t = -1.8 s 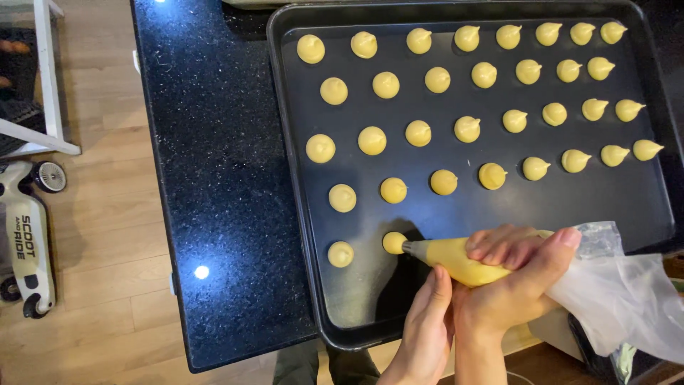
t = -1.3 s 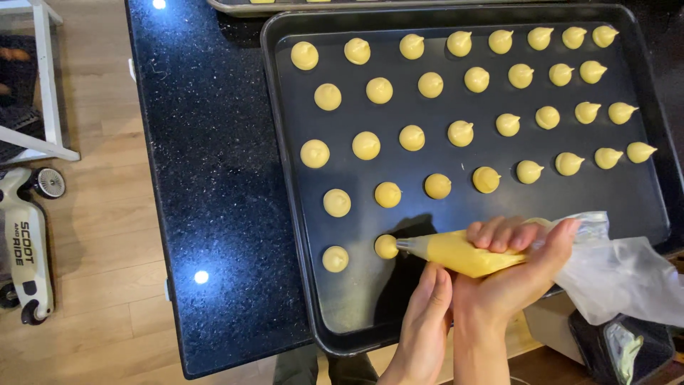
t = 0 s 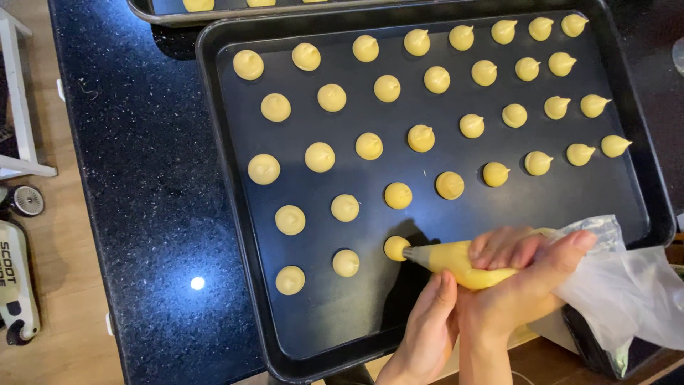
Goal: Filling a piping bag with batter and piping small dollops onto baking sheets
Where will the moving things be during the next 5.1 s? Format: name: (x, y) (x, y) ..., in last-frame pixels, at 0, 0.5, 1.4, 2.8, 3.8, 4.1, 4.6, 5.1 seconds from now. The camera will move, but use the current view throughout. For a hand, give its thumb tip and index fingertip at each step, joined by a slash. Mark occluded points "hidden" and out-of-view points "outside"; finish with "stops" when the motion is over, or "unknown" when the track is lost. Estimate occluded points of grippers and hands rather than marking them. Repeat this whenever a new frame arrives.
clear piping bag with yellow batter: (532, 262) (543, 251) (593, 250) (629, 233) (655, 217) (682, 215) stops
left hand: (445, 274)/(479, 255) (467, 279)/(480, 242) (501, 259)/(531, 243) (535, 245)/(557, 231) (577, 243)/(584, 220) (598, 240)/(596, 209) (601, 236)/(610, 226) (615, 238)/(617, 223)
right hand: (594, 244)/(522, 270) (605, 227)/(531, 252) (674, 239)/(588, 251) outside/(627, 220) outside/(648, 200) outside outside/(676, 193) outside/(678, 197)

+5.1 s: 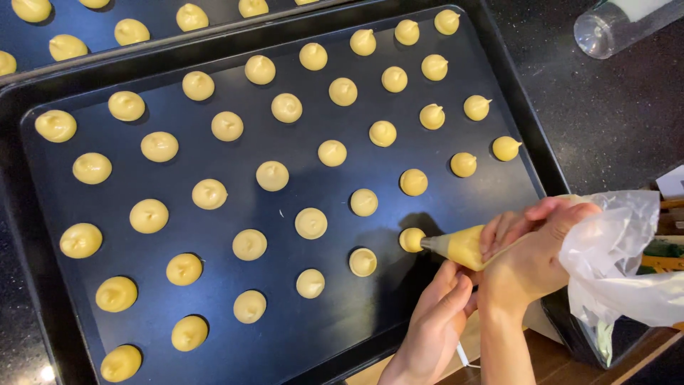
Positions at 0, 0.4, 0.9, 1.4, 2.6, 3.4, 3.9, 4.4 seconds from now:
clear piping bag with yellow batter: (540, 241) (548, 222) outside hidden (646, 222) (582, 227) (570, 218) (585, 209)
left hand: (466, 278)/(490, 249) (471, 281)/(487, 236) (517, 356)/(528, 363) unknown
right hand: (592, 210)/(536, 219) (611, 185)/(541, 190) outside unknown

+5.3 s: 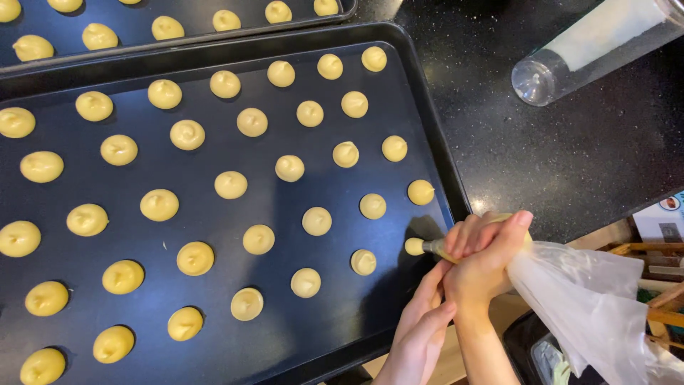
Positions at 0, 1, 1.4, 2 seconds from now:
clear piping bag with yellow batter: (511, 250) (508, 230) (602, 272) outside
left hand: (449, 303)/(454, 255) (450, 308)/(451, 261) (456, 321)/(465, 281) (477, 359)/(487, 342)
right hand: (527, 216)/(481, 251) (505, 192)/(475, 230) (637, 225)/(571, 262) outside

